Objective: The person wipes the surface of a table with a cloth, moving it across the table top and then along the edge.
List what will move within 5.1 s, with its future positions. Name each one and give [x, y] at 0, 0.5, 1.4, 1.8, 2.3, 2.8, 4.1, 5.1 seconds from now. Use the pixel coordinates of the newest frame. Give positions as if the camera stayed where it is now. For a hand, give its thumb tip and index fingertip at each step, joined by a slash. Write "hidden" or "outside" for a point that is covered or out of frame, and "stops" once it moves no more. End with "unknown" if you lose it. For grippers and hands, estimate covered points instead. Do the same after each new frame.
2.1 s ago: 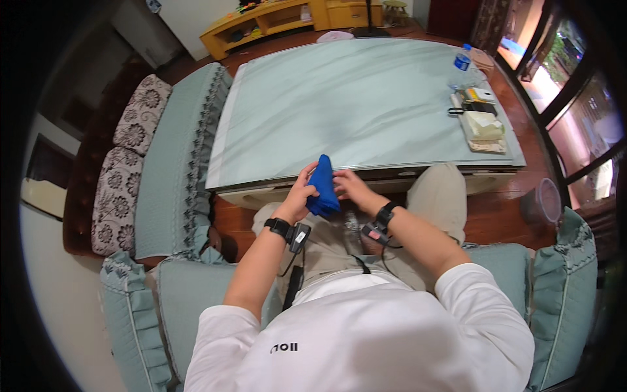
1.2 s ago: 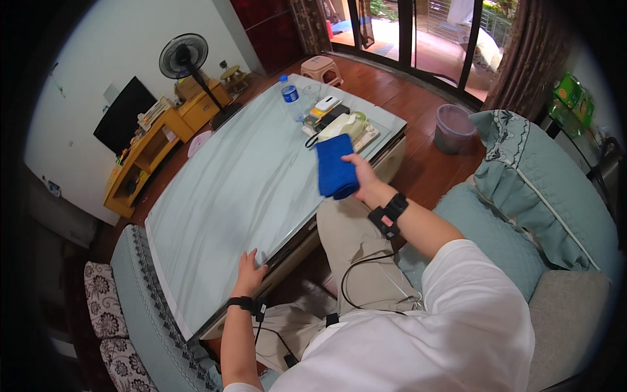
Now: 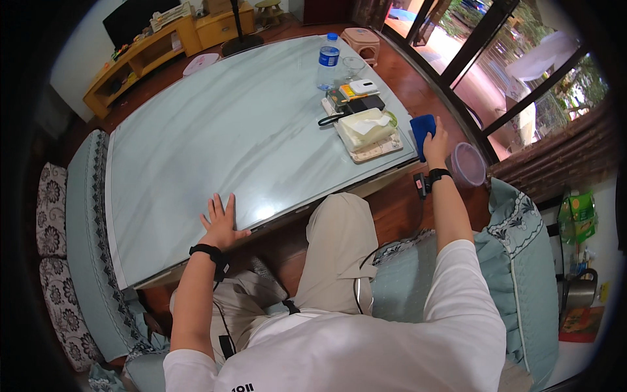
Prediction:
folded blue cloth: [422, 134] [399, 107] [298, 151] [298, 151] [298, 151] [298, 151] [299, 150] [415, 150]
right hand: [430, 133]/[438, 118] [412, 110]/[412, 102] [407, 133]/[405, 125] [403, 141]/[405, 135] [404, 142]/[406, 137] [404, 144]/[408, 140] [308, 158]/[313, 149] [403, 162]/[420, 151]

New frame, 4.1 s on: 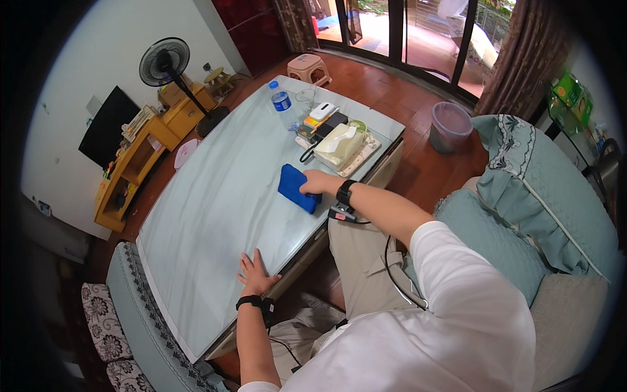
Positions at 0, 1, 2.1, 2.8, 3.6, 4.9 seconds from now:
folded blue cloth: [297, 187] [395, 135] [385, 160] [394, 160] [393, 158] [346, 207]
right hand: [305, 191]/[306, 181] [389, 151]/[398, 133] [383, 159]/[385, 153] [385, 160]/[389, 156] [388, 153]/[386, 152] [337, 206]/[346, 200]

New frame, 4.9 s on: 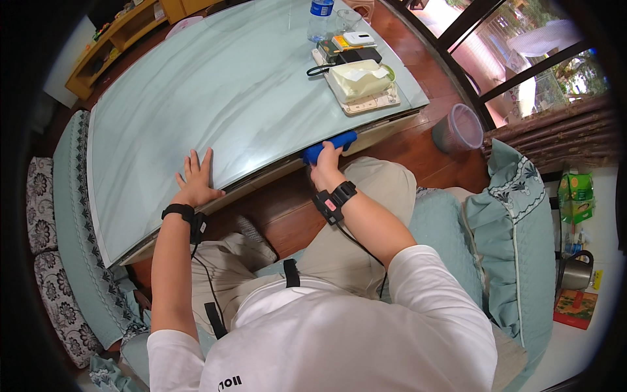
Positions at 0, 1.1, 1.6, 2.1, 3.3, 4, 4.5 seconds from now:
folded blue cloth: [329, 146] [324, 151] [284, 170] [303, 161] [304, 158] [260, 181] [254, 181]
right hand: [324, 141]/[334, 139] [311, 150]/[325, 142] [282, 167]/[281, 162] [305, 152]/[305, 149] [316, 146]/[314, 146] [268, 169]/[263, 165] [270, 170]/[263, 168]

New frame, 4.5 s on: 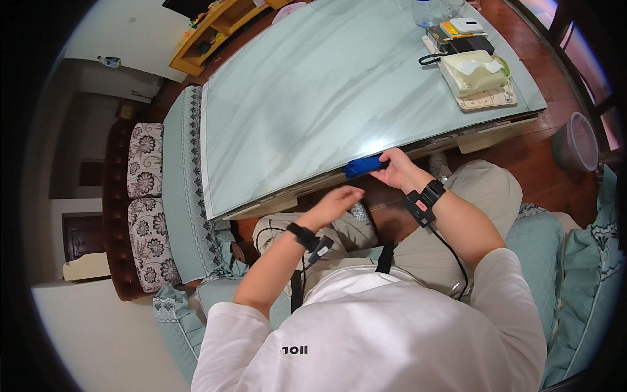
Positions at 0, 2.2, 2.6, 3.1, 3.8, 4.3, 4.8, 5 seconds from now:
folded blue cloth: [364, 166] [290, 185] [305, 181] [295, 184] [292, 186] [270, 195] [289, 186] [296, 181]
left hand: [356, 193]/[360, 189] [279, 185]/[286, 184] [295, 178]/[299, 179] [283, 183]/[290, 183] [283, 185]/[287, 186] [261, 194]/[265, 193] [280, 184]/[282, 184] [288, 180]/[291, 180]
right hand: [381, 157]/[375, 154] [363, 126]/[378, 133] [365, 126]/[380, 132] unknown

